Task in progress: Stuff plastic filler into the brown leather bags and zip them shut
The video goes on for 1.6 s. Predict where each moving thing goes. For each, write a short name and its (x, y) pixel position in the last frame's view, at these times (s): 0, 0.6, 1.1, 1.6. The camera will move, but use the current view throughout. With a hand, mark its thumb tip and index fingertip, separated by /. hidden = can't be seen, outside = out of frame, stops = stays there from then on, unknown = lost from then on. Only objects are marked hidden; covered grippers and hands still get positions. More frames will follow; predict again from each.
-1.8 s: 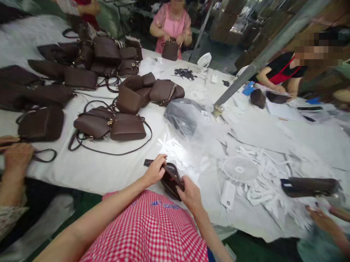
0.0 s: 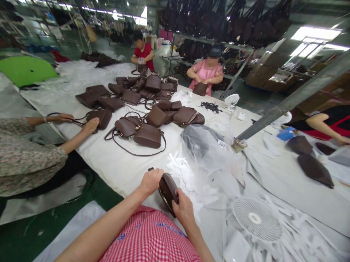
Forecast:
right hand: (177, 202)/(174, 198) (174, 192)/(178, 187) (169, 187)/(169, 184) (172, 185)/(172, 187)

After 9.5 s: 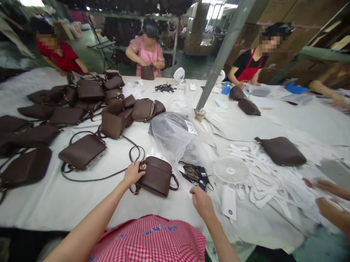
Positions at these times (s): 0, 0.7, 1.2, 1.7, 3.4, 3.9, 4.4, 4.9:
brown leather bag with long strap: (155, 176) (148, 186) (145, 195) (145, 195) (145, 195) (147, 200) (149, 198) (142, 197)
black hang tag with string: hidden hidden (203, 178) (202, 178) (136, 203) (130, 175) hidden hidden
left hand: (145, 173)/(145, 166) (129, 191)/(131, 178) (125, 203)/(130, 193) (123, 190)/(125, 185) unknown
right hand: (193, 194)/(187, 192) (161, 196)/(164, 184) (200, 199)/(196, 192) (208, 191)/(202, 185) (146, 203)/(144, 199) (130, 175)/(131, 175) (132, 188)/(131, 191) (126, 189)/(125, 191)

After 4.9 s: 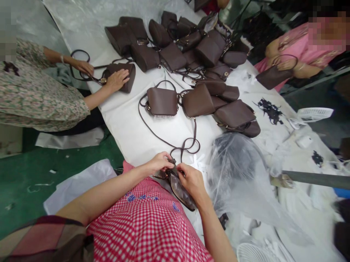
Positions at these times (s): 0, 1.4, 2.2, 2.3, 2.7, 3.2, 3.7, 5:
left hand: (174, 167)/(171, 160) (179, 174)/(183, 171) (172, 161)/(180, 160) (174, 159)/(180, 159) (176, 164)/(176, 160) (176, 159)/(177, 161) (176, 160)/(177, 160) (169, 165)/(172, 163)
right hand: (180, 172)/(176, 172) (184, 173)/(184, 164) (177, 165)/(175, 164) (176, 164)/(174, 164) (178, 162)/(175, 164) (177, 162)/(174, 165) (177, 162)/(175, 165) (185, 179)/(179, 177)

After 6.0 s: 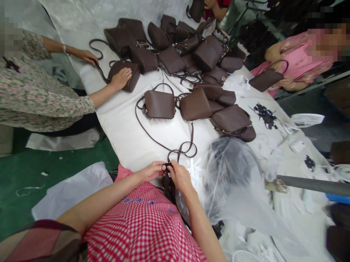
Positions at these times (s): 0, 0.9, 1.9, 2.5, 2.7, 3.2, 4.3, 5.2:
brown leather bag with long strap: (174, 192) (175, 190) (184, 203) (186, 215) (185, 211) (180, 196) (182, 193) (180, 189)
black hang tag with string: (168, 167) (162, 183) stops
left hand: (166, 168)/(169, 167) (152, 163)/(151, 162) (181, 167)/(179, 170) (198, 150)/(190, 149) (179, 145)/(177, 141) (176, 132)/(172, 131) (197, 137)/(193, 141) (197, 141)/(188, 142)
right hand: (171, 167)/(170, 169) (170, 193)/(177, 177) (227, 180)/(223, 169) outside outside unknown

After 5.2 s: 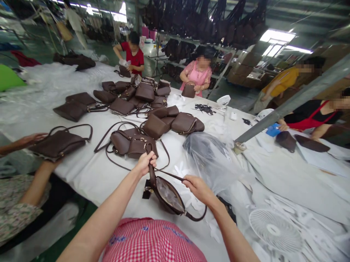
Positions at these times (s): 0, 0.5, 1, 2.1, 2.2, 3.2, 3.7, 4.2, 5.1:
brown leather bag with long strap: (168, 196) (171, 197) (174, 197) (178, 194) (178, 193) (180, 194) (185, 200) (176, 198) (178, 197)
white paper strip: hidden hidden hidden (196, 225) (196, 224) (202, 212) (201, 193) (189, 183) (215, 184)
left hand: (159, 152)/(155, 156) (178, 169)/(173, 172) (181, 173)/(173, 174) (177, 170)/(171, 172) (177, 171)/(171, 172) (181, 172)/(172, 174) (191, 177)/(181, 179) (192, 180)/(183, 183) (183, 184)/(179, 178)
right hand: (181, 180)/(180, 184) (178, 174)/(177, 176) (186, 175)/(184, 176) (201, 241)/(200, 249) (202, 239)/(199, 248) (203, 208)/(203, 212) (200, 192)/(196, 195) (190, 186)/(183, 183) (213, 186)/(208, 188)

